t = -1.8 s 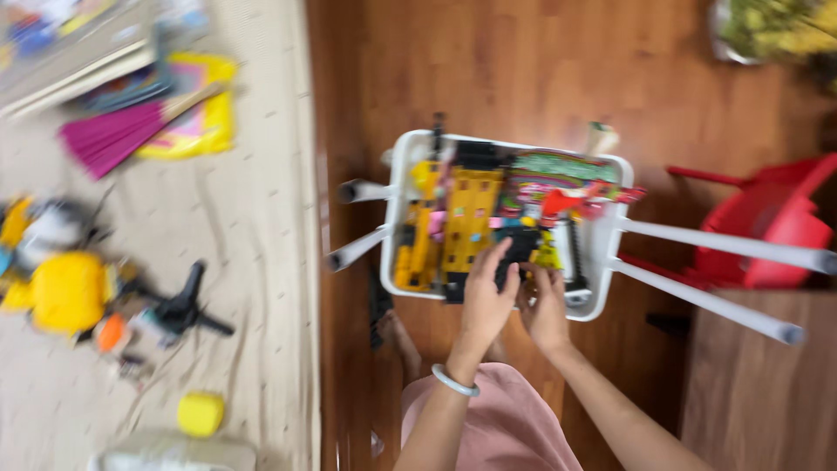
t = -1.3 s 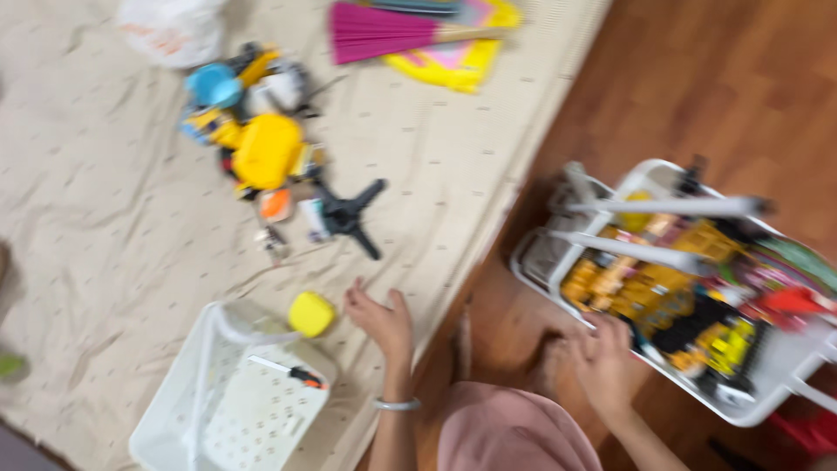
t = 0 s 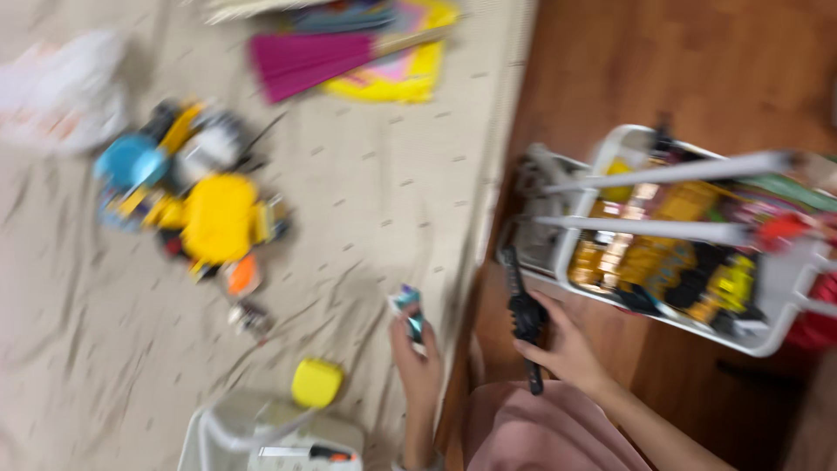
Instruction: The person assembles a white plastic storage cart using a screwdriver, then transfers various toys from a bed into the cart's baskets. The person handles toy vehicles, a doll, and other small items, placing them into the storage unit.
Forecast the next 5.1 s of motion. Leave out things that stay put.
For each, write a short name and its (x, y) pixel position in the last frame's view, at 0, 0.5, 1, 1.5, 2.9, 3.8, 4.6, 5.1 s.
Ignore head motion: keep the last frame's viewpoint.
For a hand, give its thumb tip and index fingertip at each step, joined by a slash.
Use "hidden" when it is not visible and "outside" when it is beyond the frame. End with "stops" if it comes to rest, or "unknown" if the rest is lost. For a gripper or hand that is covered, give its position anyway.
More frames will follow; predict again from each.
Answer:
black three-pronged toy: (526, 317) (759, 273) (762, 257) stops
small white and teal toy: (409, 314) (685, 260) (665, 256) (665, 256) (665, 256) hidden hidden hidden
small yellow square box: (316, 382) (316, 382) (316, 382) (331, 360) (525, 283) (693, 237) stops
round beige container: (243, 279) (243, 279) (243, 279) (243, 279) hidden (656, 272) stops
small orange toy: (241, 273) (241, 273) (241, 273) (241, 273) (241, 273) (241, 273) (230, 288) (353, 297)
small white figurine: (249, 318) (249, 318) (249, 318) (249, 318) (249, 318) (249, 318) (324, 299) (367, 288)
left hand: (426, 324)/(417, 308) (674, 290)/(703, 267) (641, 291)/(654, 257) (366, 346)/(330, 315) (293, 304)/(284, 277) (633, 289)/(622, 261) (284, 281)/(232, 269) (375, 286)/(358, 278)
right hand: (520, 344)/(533, 291) (739, 278)/(760, 275) (720, 280)/(736, 266) (502, 274)/(500, 243) (537, 283)/(534, 266) (708, 246)/(742, 238) (701, 287)/(712, 245) (620, 261)/(629, 254)

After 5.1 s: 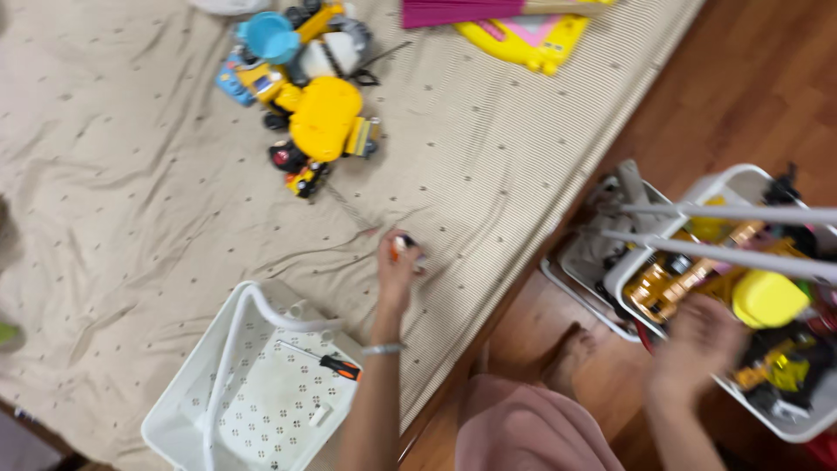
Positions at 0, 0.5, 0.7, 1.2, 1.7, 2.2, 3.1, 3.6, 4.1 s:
small orange toy: (394, 251) (600, 328) (676, 354) (719, 311) (701, 305) stops
small white figurine: (408, 249) (625, 332) (694, 367) outside hidden hidden hidden hidden hidden
small yellow toy vehicle: (364, 137) (364, 137) (364, 137) (364, 137) (364, 137) (364, 137) (475, 296) (669, 351) hidden
black and red remote control with antenna: (288, 158) (288, 158) (288, 158) (288, 158) (288, 158) (288, 158) (300, 167) (470, 297) (715, 368)
left hand: (418, 249)/(404, 236) (627, 345)/(616, 307) (699, 365)/(692, 337) (751, 322)/(729, 299) (632, 327)/(630, 305) (390, 291)/(390, 278) (318, 205)/(332, 204) (458, 365)/(475, 374) (683, 451)/(691, 468)
right hand: (678, 314)/(691, 309) (647, 308)/(596, 301) (719, 356)/(689, 342) (834, 386)/outside (657, 362)/(680, 352) (417, 225)/(397, 195) (463, 305)/(471, 284) (667, 347)/(667, 328) (696, 250)/(738, 224)

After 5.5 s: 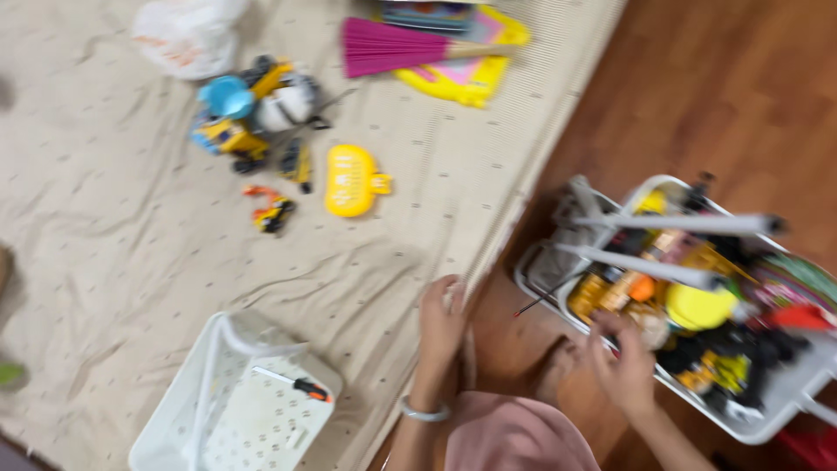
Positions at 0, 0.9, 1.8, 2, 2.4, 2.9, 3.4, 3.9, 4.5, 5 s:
yellow handheld game toy: (351, 181) (348, 192) (369, 212) (427, 286) (736, 362) (747, 360) (746, 358) (721, 375) stops
small toy excavator with orange arm: (271, 212) (267, 206) (257, 169) (328, 249) (615, 348) (697, 304) (733, 285) (716, 316) stops
grey and yellow toy boat: (294, 161) (294, 161) (267, 163) (333, 233) (638, 348) (640, 340) (642, 334) stops
small black toy wheel: (306, 187) (306, 187) (306, 187) (306, 187) (306, 187) (306, 187) (306, 187) (306, 187) (306, 187) (337, 190)
left hand: (459, 288)/(455, 279) (288, 222)/(261, 195) (287, 174)/(262, 163) (350, 244)/(325, 238) (614, 364)/(639, 350) (708, 337)/(739, 307) (751, 320)/(787, 295) (525, 322)/(536, 303) (313, 277)/(305, 262) (273, 252)/(261, 239)
right hand: (591, 330)/(600, 317) (370, 203)/(385, 196) (387, 224)/(400, 229) (457, 301)/(459, 292) (728, 395)/(724, 389) (743, 385)/(738, 386) (748, 384)/(764, 394) (639, 340)/(652, 332) (314, 247)/(296, 215) (322, 190)/(321, 188)

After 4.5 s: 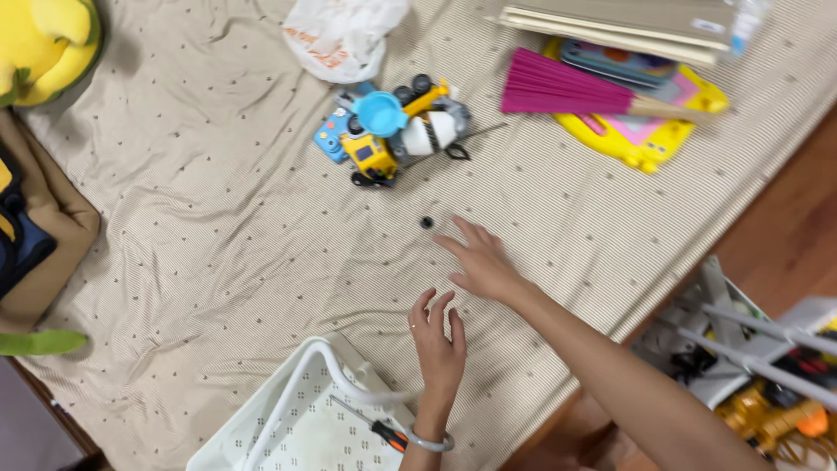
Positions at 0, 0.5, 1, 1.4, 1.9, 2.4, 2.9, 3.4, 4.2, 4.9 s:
small black toy wheel: (426, 222) (469, 213) (473, 173) hidden hidden hidden hidden hidden hidden hidden
thin black rod toy part: (460, 141) (460, 141) (460, 141) (462, 179) (552, 360) (642, 396) outside outside outside hidden
blue toy cup: (379, 113) (379, 113) (379, 113) (368, 121) (381, 209) (403, 260) (729, 464) (771, 443) outside outside
toy cement mixer truck: (407, 133) (407, 133) (407, 133) (423, 124) (446, 215) (471, 267) (486, 291) stops
left hand: (456, 313)/(451, 294) (413, 273)/(402, 256) (434, 154)/(423, 75) (419, 152)/(412, 60) (435, 223)/(441, 156) (478, 268)/(469, 241) (781, 454)/(771, 441) outside/(813, 414) outside (624, 415)/(607, 379)
right hand: (453, 276)/(440, 237) (466, 213)/(461, 210) (458, 174)/(475, 169) (487, 191)/(501, 193) (553, 387)/(555, 393) (627, 399)/(614, 413) (769, 466)/outside (790, 441)/(775, 442) outside outside/(720, 447)

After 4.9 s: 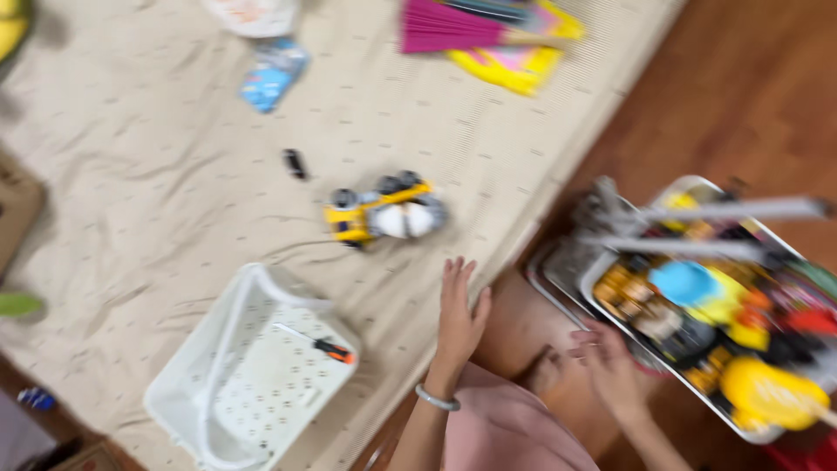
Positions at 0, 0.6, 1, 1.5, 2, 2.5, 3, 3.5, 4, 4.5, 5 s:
yellow handheld game toy: (774, 394) (774, 394) (774, 394) (774, 394) (774, 394) (774, 394) (774, 394) (774, 394) (727, 391) (722, 399) (725, 411)
small black toy car: (296, 164) (322, 171) (317, 135) (360, 188) (412, 250) (475, 325) (532, 296) (584, 269) (633, 244) hidden hidden
blue toy phone: (273, 76) (273, 76) (273, 76) (296, 73) (351, 129) (550, 320) (757, 407) (734, 357) (767, 372) stops
flat grey plastic piece: (279, 59) (279, 59) (279, 59) (285, 62) (315, 106) (512, 285) (691, 321) (747, 340) stops
left hand: (484, 291)/(470, 263) (303, 168)/(281, 152) (285, 111)/(279, 104) (302, 98)/(274, 47) (341, 114)/(327, 88) (523, 278)/(522, 271) (694, 343)/(677, 311) (746, 356)/(745, 328) (701, 267)/(711, 250) (583, 305)/(587, 281) (365, 245)/(362, 186)
right hand: (585, 339)/(583, 322) (400, 163)/(420, 123) (406, 178)/(418, 126) (400, 176)/(414, 128) (383, 143)/(396, 128) (560, 334)/(539, 320) (790, 412)/(767, 400) (760, 387)/(756, 382) (757, 400)/(752, 391) (721, 381)/(733, 374) (565, 319)/(580, 304)

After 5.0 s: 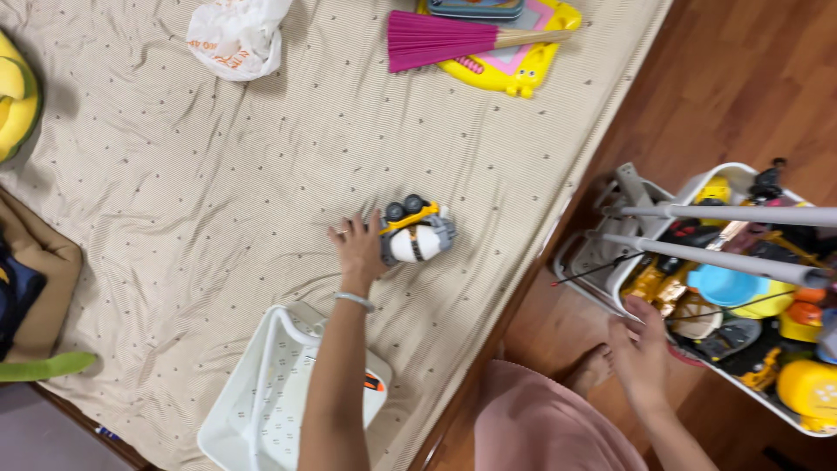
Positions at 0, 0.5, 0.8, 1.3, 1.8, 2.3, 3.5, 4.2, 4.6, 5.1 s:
toy cement mixer truck: (405, 235) (485, 295) (712, 377) (820, 299) (801, 298) (819, 309) (814, 304) stops
yellow and black winged toy: hidden (395, 291) (395, 291) (395, 291) (395, 291) (395, 291) (395, 291) (453, 295) (559, 296) outside
left hand: (387, 271)/(372, 211) (487, 344)/(459, 293) (680, 443)/(654, 357) (771, 359)/(777, 308) (630, 282)/(621, 283) (695, 289)/(694, 266) (378, 420)/(363, 420) (385, 424)/(379, 412) (477, 312)/(481, 298) (808, 412)/(822, 403)
right hand: (615, 320)/(631, 300) (522, 348)/(542, 309) (697, 380)/(735, 364) (799, 326)/outside (804, 335)/outside (821, 339)/outside (555, 337)/(576, 300) (454, 312)/(446, 303) (553, 308)/(552, 298) outside

